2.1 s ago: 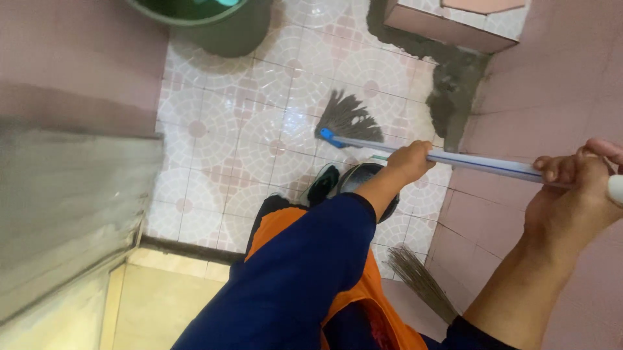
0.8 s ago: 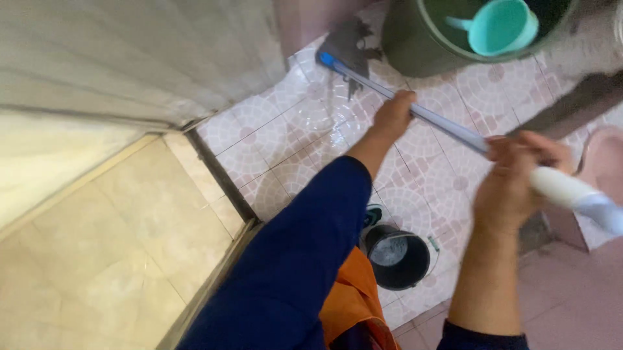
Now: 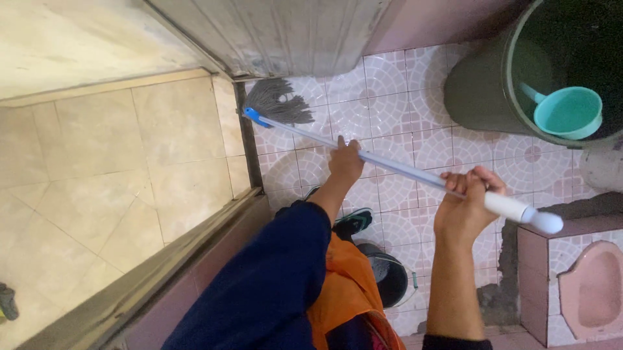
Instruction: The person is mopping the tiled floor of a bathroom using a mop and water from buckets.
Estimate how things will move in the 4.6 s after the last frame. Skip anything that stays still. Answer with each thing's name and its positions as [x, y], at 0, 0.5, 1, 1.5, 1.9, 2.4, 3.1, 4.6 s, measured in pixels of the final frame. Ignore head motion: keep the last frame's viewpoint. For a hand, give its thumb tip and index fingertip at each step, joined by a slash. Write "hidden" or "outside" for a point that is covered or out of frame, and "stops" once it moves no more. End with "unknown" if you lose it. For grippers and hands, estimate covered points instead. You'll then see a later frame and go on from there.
string mop with pale blue handle: [370, 157] [484, 180] [481, 220] [367, 178] [340, 177] [420, 203] [411, 238] [339, 153]
left hand: [366, 160]/[361, 147] [474, 166]/[469, 160] [468, 216]/[464, 205] [360, 170]/[359, 161] [339, 169]/[334, 155] [420, 189]/[419, 185] [409, 235]/[406, 225] [349, 135]/[342, 138]
right hand: [471, 175]/[484, 171] [612, 251]/outside outside [464, 214]/[478, 213] [415, 212]/[423, 213] [518, 270]/[525, 272] [543, 306]/[556, 309] [416, 188]/[423, 191]

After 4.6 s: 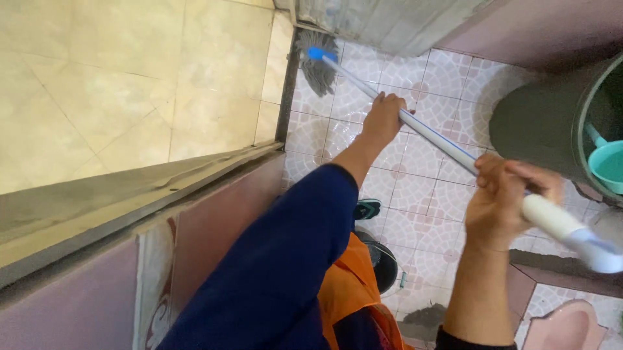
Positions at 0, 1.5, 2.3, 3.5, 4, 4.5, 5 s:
string mop with pale blue handle: [411, 121] [519, 243] [410, 230] [520, 163] outside outside outside
left hand: [412, 112]/[403, 113] [495, 234]/[504, 227] [395, 218]/[404, 212] [489, 155]/[497, 156] outside [613, 125]/[612, 119] [592, 154]/[599, 141]
right hand: [513, 169]/[520, 173] outside [540, 322]/[558, 333] [542, 201]/[547, 202] outside outside outside

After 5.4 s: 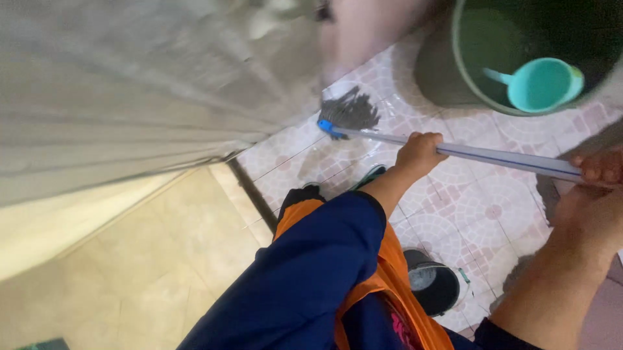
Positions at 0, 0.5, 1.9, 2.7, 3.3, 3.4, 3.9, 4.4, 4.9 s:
string mop with pale blue handle: [450, 150] [336, 189] [434, 213] [482, 232] [585, 203] [598, 200] outside outside [621, 248]
left hand: [445, 155]/[438, 149] [337, 189]/[334, 183] [426, 209]/[421, 202] [456, 217]/[456, 213] [558, 209]/[576, 197] [563, 201]/[583, 194] [575, 195]/[584, 196] outside [564, 240]/[568, 237]
right hand: outside/[609, 186] [427, 181]/[439, 179] [566, 269]/[569, 272] [541, 299]/[558, 304] [606, 225]/[611, 222] [619, 220]/outside outside outside outside

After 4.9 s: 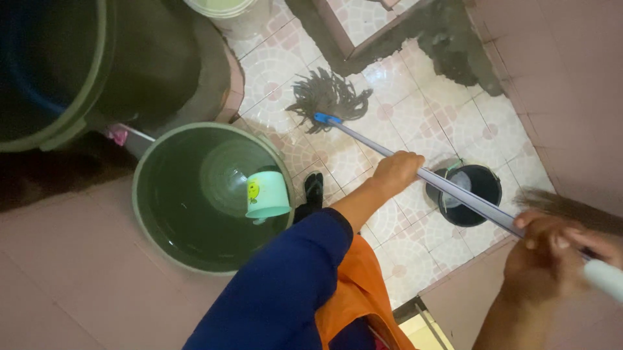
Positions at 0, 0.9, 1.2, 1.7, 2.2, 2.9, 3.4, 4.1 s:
string mop with pale blue handle: [430, 177] [498, 194] [509, 192] [470, 195] [452, 235] [487, 160] [452, 221] [493, 308]
left hand: [420, 176]/[417, 169] [472, 185]/[479, 182] [486, 182]/[492, 179] [455, 190]/[454, 180] [438, 210]/[432, 199] [471, 150]/[466, 140] [431, 207]/[426, 201] [471, 261]/[471, 259]
right hand: [561, 242]/[568, 239] [600, 298]/[610, 307] outside outside outside [577, 242]/[571, 247] outside/[618, 315] outside

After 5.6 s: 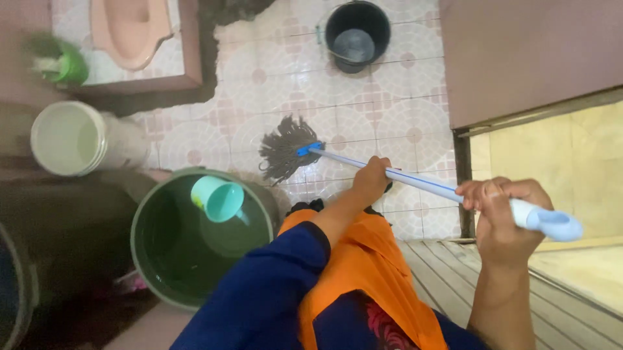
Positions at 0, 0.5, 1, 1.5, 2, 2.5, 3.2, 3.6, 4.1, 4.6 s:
string mop with pale blue handle: [397, 176] [475, 130] [501, 84] [474, 125] [374, 173] [433, 186] [484, 176] [519, 83] [547, 56] [546, 49]
left hand: [393, 178]/[388, 170] [466, 136]/[455, 132] [487, 91]/[476, 89] [465, 134]/[457, 129] [372, 175]/[366, 167] [435, 184]/[425, 180] [480, 176]/[468, 173] [498, 91]/[493, 86] [515, 74]/[505, 77] [516, 63]/[509, 63]
right hand: [493, 187]/[495, 208] [553, 149]/[564, 158] [566, 98]/[572, 102] [615, 114]/[618, 132] [470, 157]/[475, 170] [532, 218]/[539, 237] [556, 225]/[562, 236] [599, 103]/[601, 109] outside outside

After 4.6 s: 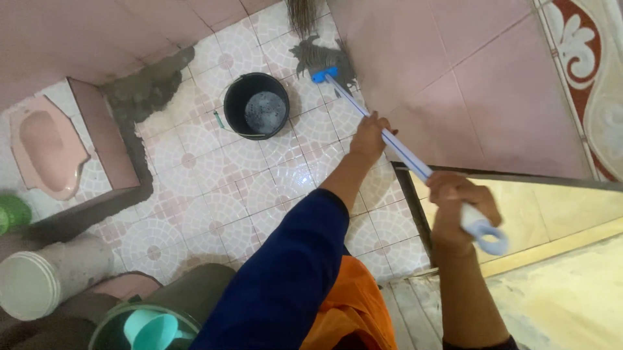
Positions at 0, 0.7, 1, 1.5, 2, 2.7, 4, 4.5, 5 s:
string mop with pale blue handle: [393, 142] [316, 250] [305, 276] outside outside [344, 292] [180, 301] [144, 215] [182, 220]
left hand: [393, 131]/[387, 130] [335, 225]/[328, 224] [329, 244]/[322, 242] [389, 349]/[382, 339] outside [357, 269]/[350, 265] [220, 259]/[213, 253] [187, 181]/[188, 181] [232, 192]/[231, 191]
right hand: [450, 192]/[448, 195] outside/[323, 348] outside outside outside outside outside [82, 275]/[85, 283] [115, 274]/[123, 278]

